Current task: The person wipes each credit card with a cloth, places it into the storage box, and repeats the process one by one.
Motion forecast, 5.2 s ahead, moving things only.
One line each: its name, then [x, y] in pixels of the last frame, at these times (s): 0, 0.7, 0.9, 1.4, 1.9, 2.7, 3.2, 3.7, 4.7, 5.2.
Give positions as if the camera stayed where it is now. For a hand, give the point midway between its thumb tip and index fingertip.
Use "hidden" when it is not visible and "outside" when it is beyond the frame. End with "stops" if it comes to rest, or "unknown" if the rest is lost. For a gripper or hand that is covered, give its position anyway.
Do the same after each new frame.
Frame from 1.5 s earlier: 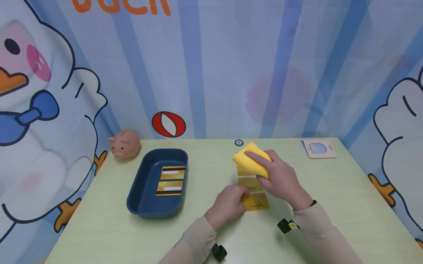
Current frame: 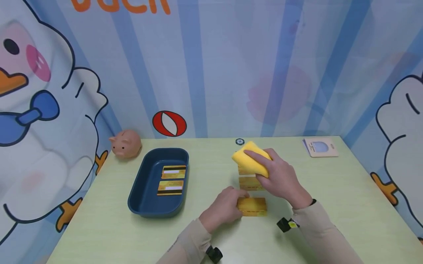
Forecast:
yellow cloth: [251, 158] [249, 158] [246, 159] [234, 168] [232, 167] [236, 168] [241, 166] [247, 162] [254, 159] [255, 158]
gold credit card: [252, 207] [238, 185] [236, 179] hidden hidden hidden [225, 169] [226, 167] stops
left hand: [241, 200] [231, 177] [229, 171] [228, 165] [229, 163] [224, 164] [223, 162] [222, 160] [221, 163] [222, 165]
right hand: [248, 160] [246, 160] [243, 162] [233, 170] [231, 171] [232, 172] [239, 168] [245, 164] [251, 160] [251, 159]

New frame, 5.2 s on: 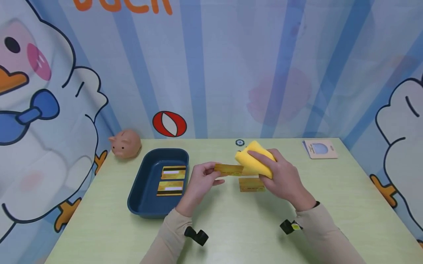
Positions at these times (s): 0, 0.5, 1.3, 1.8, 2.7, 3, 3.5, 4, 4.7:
yellow cloth: [255, 159] [254, 159] [251, 159] [241, 159] [230, 164] [230, 165] [229, 164] [232, 164] [239, 163]
gold credit card: [229, 169] [230, 172] [231, 169] [231, 170] hidden hidden hidden [218, 167] [217, 165]
left hand: [222, 166] [224, 165] [227, 165] [225, 162] [227, 161] [226, 161] [222, 160] [221, 160] [214, 158]
right hand: [252, 160] [251, 160] [248, 159] [239, 161] [229, 168] [229, 169] [229, 168] [233, 168] [239, 166]

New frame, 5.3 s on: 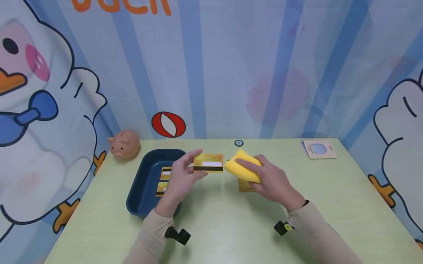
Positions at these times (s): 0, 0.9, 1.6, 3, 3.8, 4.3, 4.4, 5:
yellow cloth: [243, 166] [250, 168] [252, 169] [252, 168] [255, 165] [257, 161] stops
gold credit card: [208, 163] [174, 162] [168, 180] [170, 189] stops
left hand: [205, 158] [172, 156] [165, 170] [169, 179] [186, 162] [215, 169] [218, 171] [235, 176]
right hand: [241, 168] [247, 171] [249, 171] [249, 170] [252, 166] [253, 163] stops

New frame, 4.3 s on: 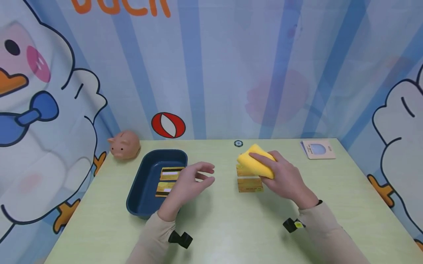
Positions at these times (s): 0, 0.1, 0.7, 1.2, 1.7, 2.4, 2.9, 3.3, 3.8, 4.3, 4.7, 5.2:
yellow cloth: [256, 161] [257, 161] [254, 161] [253, 162] [254, 163] [252, 163] [250, 163] [250, 164] [251, 163] [249, 162] [243, 161] [239, 165]
gold credit card: [251, 185] [251, 185] [251, 185] [251, 185] [252, 185] [251, 188] [249, 186] [250, 188] [247, 187] [237, 176] stops
left hand: [214, 170] [218, 171] [234, 177] [239, 179] [240, 179] [240, 182] [240, 184] [241, 183] [238, 181] [229, 171] [226, 168] [227, 166]
right hand: [252, 163] [252, 163] [251, 163] [251, 164] [251, 164] [249, 164] [247, 164] [247, 166] [247, 165] [246, 162] [240, 163] [237, 167]

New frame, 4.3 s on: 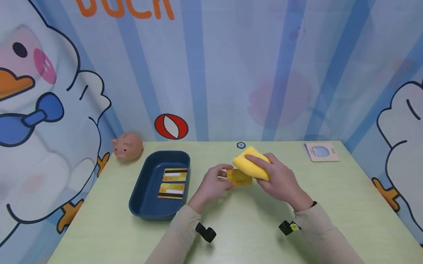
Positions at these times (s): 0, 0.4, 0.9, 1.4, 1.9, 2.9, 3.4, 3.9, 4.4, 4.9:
yellow cloth: [251, 164] [245, 163] [241, 167] [239, 167] [238, 167] [246, 168] [255, 167] [260, 162] [257, 160] [257, 160]
gold credit card: [239, 177] [238, 176] [237, 179] hidden hidden [227, 167] [227, 168] [229, 173] stops
left hand: [231, 173] [228, 170] [229, 167] [233, 163] [232, 163] [220, 160] [218, 160] [221, 165] [224, 168] [226, 170]
right hand: [248, 164] [242, 165] [239, 169] [233, 171] [231, 170] [241, 170] [247, 169] [252, 165] [250, 162] [249, 162]

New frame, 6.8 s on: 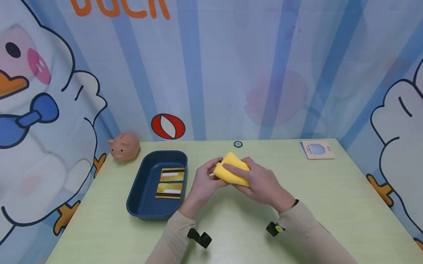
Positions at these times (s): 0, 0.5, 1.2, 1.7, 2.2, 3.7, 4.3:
yellow cloth: [233, 169] [230, 170] [231, 171] [234, 170] [240, 170] [255, 171] [254, 169]
gold credit card: hidden hidden hidden [217, 170] [214, 168] [158, 173] [162, 197]
left hand: [225, 165] [226, 165] [225, 166] [221, 166] [212, 161] [158, 163] [163, 184]
right hand: [227, 173] [224, 175] [226, 174] [229, 174] [234, 173] [248, 173] [246, 172]

